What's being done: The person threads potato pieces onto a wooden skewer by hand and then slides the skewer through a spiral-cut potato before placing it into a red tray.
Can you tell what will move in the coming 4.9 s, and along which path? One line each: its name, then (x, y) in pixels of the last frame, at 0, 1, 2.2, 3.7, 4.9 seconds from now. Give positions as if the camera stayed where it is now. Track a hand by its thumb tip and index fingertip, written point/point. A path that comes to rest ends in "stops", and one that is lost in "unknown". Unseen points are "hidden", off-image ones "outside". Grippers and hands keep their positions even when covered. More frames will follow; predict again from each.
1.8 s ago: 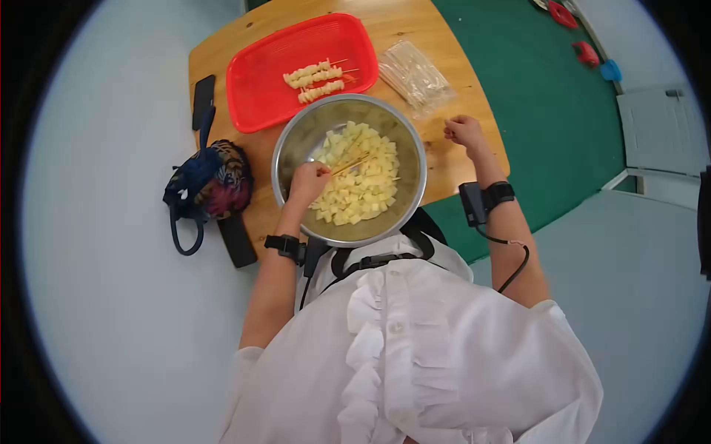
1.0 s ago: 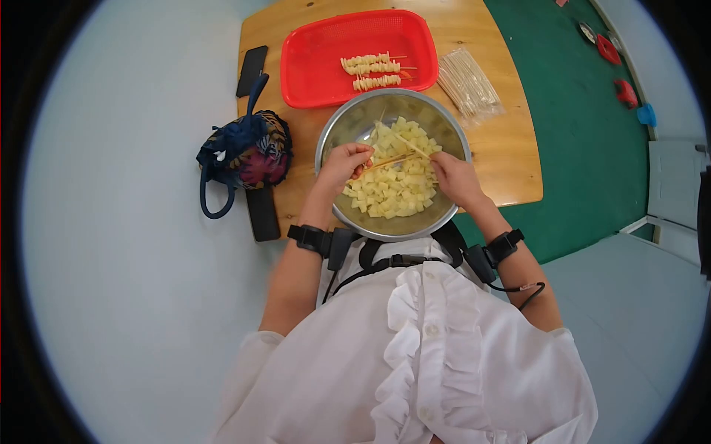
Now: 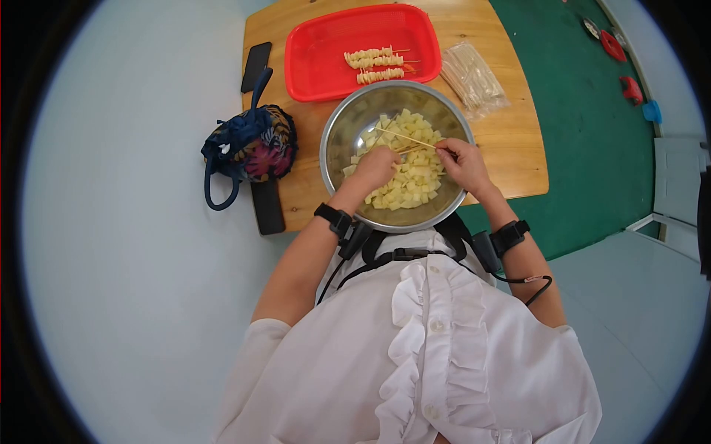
wooden skewer: (408, 138) (406, 142) (407, 147) (403, 122) (422, 113)
potato piece: hidden hidden (375, 134) (416, 131) (439, 134)
left hand: (392, 166)/(399, 162) (394, 155)/(393, 151) (368, 133)/(373, 130) (404, 133)/(413, 125) (406, 176)/(407, 166)
right hand: (439, 153)/(438, 150) (438, 154)/(437, 151) (440, 160)/(436, 157) (423, 139)/(429, 141) (440, 144)/(439, 145)

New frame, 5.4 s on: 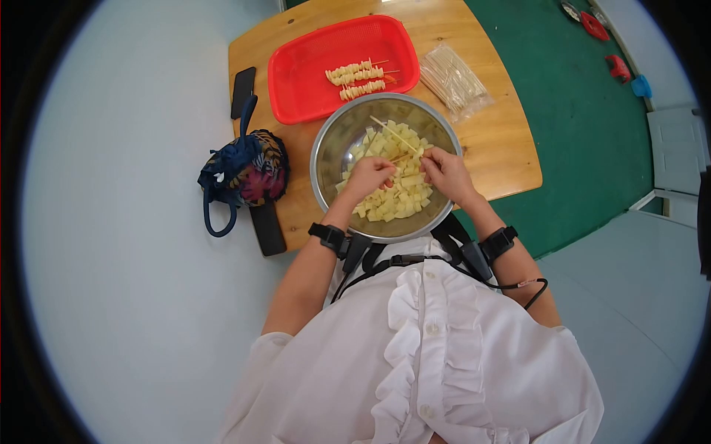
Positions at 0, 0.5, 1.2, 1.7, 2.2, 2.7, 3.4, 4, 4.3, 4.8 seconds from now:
wooden skewer: (398, 137) (388, 156) (388, 158) (390, 160) (396, 154) (413, 115) (404, 121) (395, 131) (394, 133) (391, 146)
potato piece: (420, 152) (412, 164) (411, 167) (413, 165) (414, 163) hidden hidden hidden hidden hidden
potato piece: hidden (359, 146) (360, 147) (365, 147) (374, 140) (428, 137) (421, 141) (416, 146) (415, 148) (411, 155)
potato piece: hidden hidden hidden hidden hidden hidden hidden (383, 159) (382, 160) (365, 149)
left hand: (394, 171)/(393, 174) (358, 149)/(356, 141) (357, 151)/(354, 143) (364, 151)/(362, 143) (371, 146)/(372, 139) (389, 143)/(393, 135) (405, 182)/(403, 179) (381, 162)/(386, 154) (379, 160)/(385, 152) (368, 154)/(370, 146)
right hand: (424, 161)/(423, 162) (419, 169)/(420, 169) (418, 172)/(421, 171) (419, 173)/(422, 172) (419, 170)/(422, 170) (430, 148)/(428, 151) (427, 150)/(425, 153) (422, 155)/(421, 157) (422, 156)/(421, 158) (420, 161)/(421, 163)

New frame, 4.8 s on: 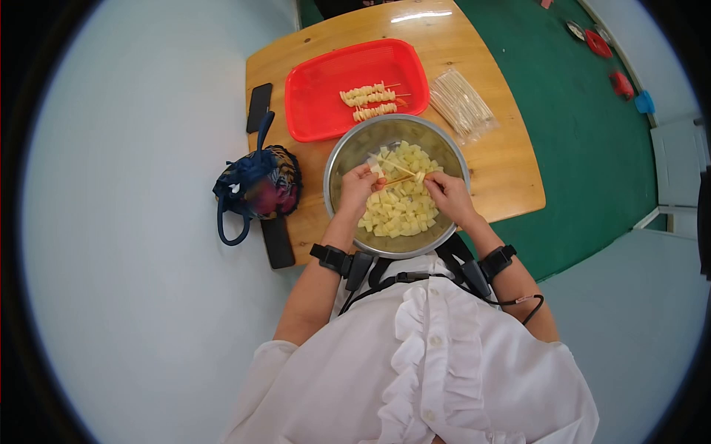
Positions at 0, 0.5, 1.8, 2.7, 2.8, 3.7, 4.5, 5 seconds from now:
potato piece: (375, 170) (366, 165) (420, 176) stops
left hand: (377, 174)/(380, 166) (368, 174)/(369, 164) (365, 171)/(369, 163) (363, 175)/(369, 169) (362, 175)/(369, 169) (348, 164)/(361, 168) (362, 171)/(368, 170) (365, 174)/(373, 173)

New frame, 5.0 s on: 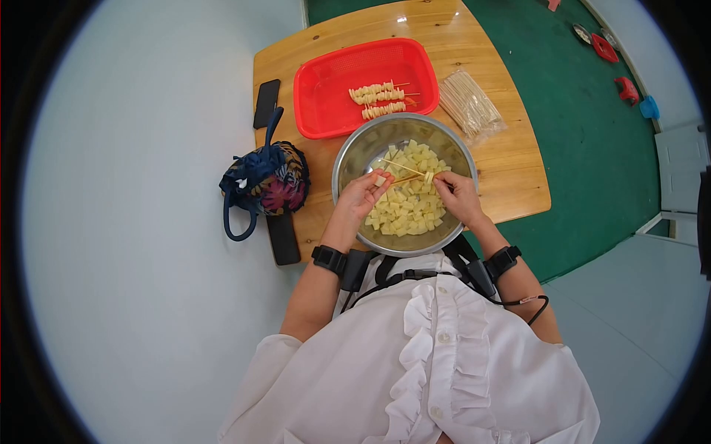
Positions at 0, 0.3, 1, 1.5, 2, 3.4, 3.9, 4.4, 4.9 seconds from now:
potato piece: (380, 181) (378, 181) (381, 176) (384, 188) hidden (376, 172) (380, 171) (382, 166) (387, 164)
left hand: (374, 173)/(382, 171) (375, 173)/(379, 170) (381, 177)/(381, 170) (384, 184)/(386, 182) (385, 194)/(385, 193) (376, 172)/(376, 170) (377, 171)/(377, 169) (377, 168)/(375, 163) (384, 168)/(382, 162)

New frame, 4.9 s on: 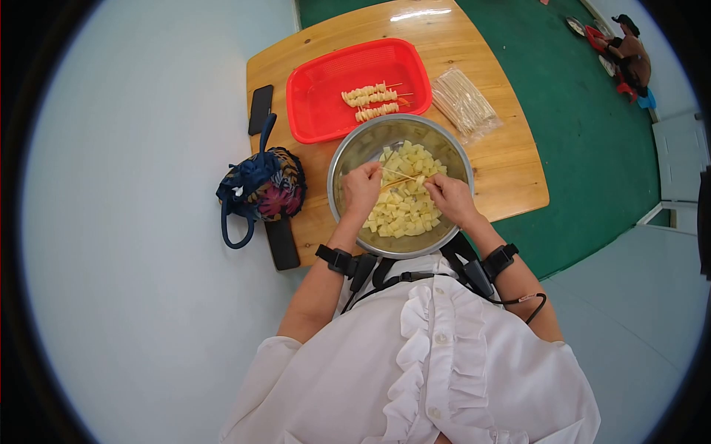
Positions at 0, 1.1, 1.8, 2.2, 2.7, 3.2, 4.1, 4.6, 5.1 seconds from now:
wooden skewer: (402, 174) (417, 142) (408, 156) (404, 172) (401, 173) (401, 174) (403, 174) (404, 174) (419, 142)
potato piece: (381, 166) (434, 162) (425, 166) (418, 178) hidden hidden hidden hidden hidden
potato piece: hidden hidden hidden (379, 163) (374, 162) (373, 162) (379, 164) (398, 171) (432, 159)
left hand: (378, 171)/(376, 164) (380, 172)/(384, 159) (408, 194)/(406, 194) (380, 169)/(380, 165) (372, 168)/(372, 162) (371, 169)/(370, 164) (376, 169)/(376, 163) (395, 176)/(395, 168) (387, 165)/(391, 154)
right hand: (427, 185)/(433, 188) (441, 170)/(438, 174) (436, 174)/(436, 179) (431, 181)/(433, 183) (430, 184)/(432, 185) (429, 185)/(432, 186) (429, 186)/(433, 187) (428, 184)/(433, 185) (441, 170)/(442, 168)

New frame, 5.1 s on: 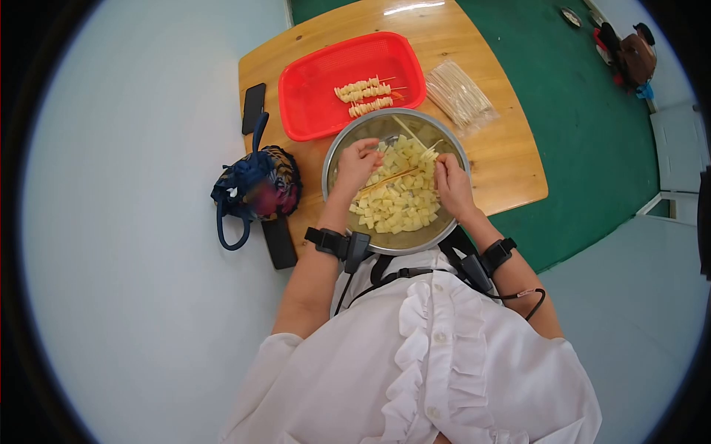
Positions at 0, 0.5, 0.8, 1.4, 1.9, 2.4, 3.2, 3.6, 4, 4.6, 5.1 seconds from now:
wooden skewer: (413, 137) (409, 142) (405, 147) (404, 148) (402, 152) (395, 172) (394, 173) (393, 174) (395, 169) (417, 169) (406, 154)
potato piece: hidden hidden hidden hidden (383, 197) (366, 168) (368, 168) (368, 166) (371, 162) (416, 169) (416, 162)
left hand: (381, 161)/(386, 149) (386, 196)/(391, 189) (391, 199)/(389, 191) (393, 201)/(387, 196) (383, 201)/(384, 194) (365, 169)/(362, 164) (366, 169)/(363, 165) (366, 170)/(363, 164) (371, 167)/(369, 160) (408, 173)/(414, 164) (378, 172)/(372, 157)
right hand: (436, 165)/(438, 163) (435, 168)/(435, 164) (433, 169)/(433, 167) (432, 170)/(433, 167) (431, 171)/(432, 169) (425, 180)/(426, 180) unknown

